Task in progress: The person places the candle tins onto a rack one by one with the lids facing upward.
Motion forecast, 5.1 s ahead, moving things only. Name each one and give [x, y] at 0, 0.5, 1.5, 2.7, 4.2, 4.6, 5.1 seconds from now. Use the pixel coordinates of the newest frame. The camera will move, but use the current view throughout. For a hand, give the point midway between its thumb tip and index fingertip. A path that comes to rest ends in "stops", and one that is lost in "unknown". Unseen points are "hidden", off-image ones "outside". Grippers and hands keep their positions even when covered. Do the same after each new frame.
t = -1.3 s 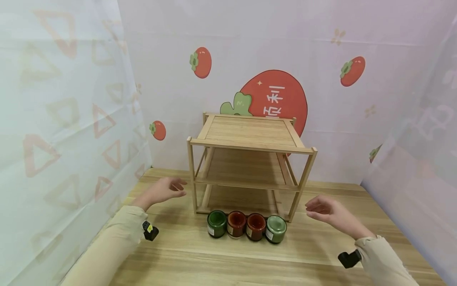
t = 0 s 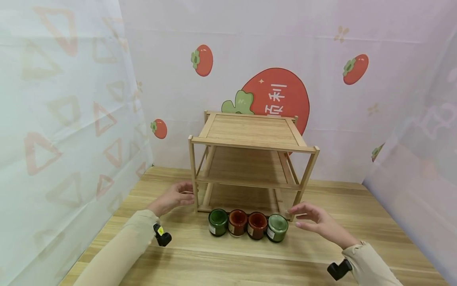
right hand: [295, 218] [294, 218] [292, 215] [281, 228] [278, 229] [278, 228] [284, 221]

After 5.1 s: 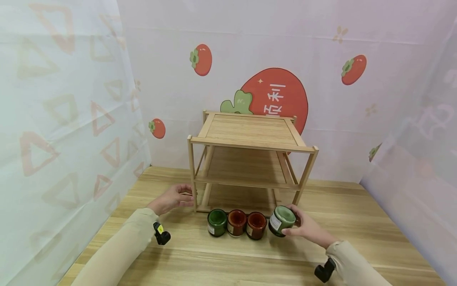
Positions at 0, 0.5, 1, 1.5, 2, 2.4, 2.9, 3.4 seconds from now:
light green candle jar with black lid: [282, 221] [280, 204] [279, 202] [278, 202] [279, 199] [278, 196] [275, 180] [264, 144]
right hand: [283, 221] [280, 202] [278, 200] [277, 197] [280, 197] [280, 193] [277, 176] [266, 138]

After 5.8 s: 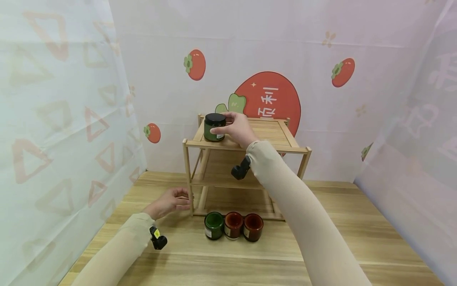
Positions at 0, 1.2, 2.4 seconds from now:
right hand: [214, 123] [213, 124] [224, 111]

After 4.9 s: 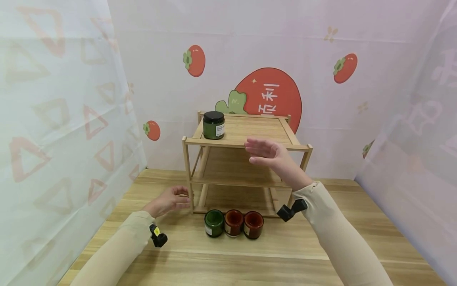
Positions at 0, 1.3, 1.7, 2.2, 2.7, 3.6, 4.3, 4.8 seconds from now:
right hand: [248, 150] [258, 186] [258, 198] [259, 210] [260, 219] [258, 226] stops

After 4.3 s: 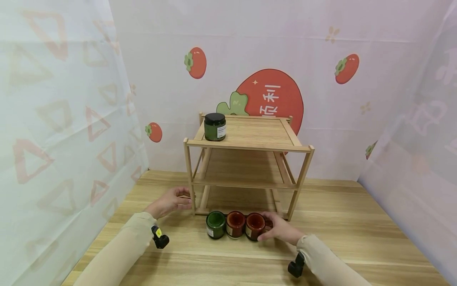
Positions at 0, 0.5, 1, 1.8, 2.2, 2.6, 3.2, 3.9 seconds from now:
amber candle jar with black lid: [255, 226] [255, 227] [255, 227] [255, 227] [262, 215] [265, 196] [263, 194] [262, 192]
right hand: [257, 229] [257, 229] [256, 230] [256, 230] [263, 217] [265, 195] [263, 189] [264, 189]

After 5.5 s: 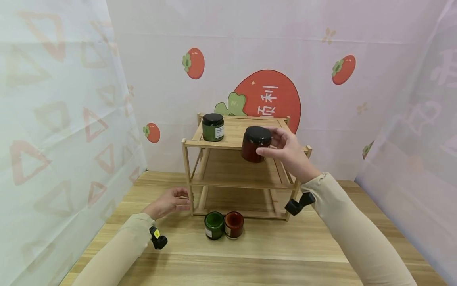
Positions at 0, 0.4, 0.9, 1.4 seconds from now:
amber candle jar with black lid: [256, 144] [250, 123] [240, 120] [237, 123]
right hand: [258, 140] [252, 117] [242, 114] [239, 116]

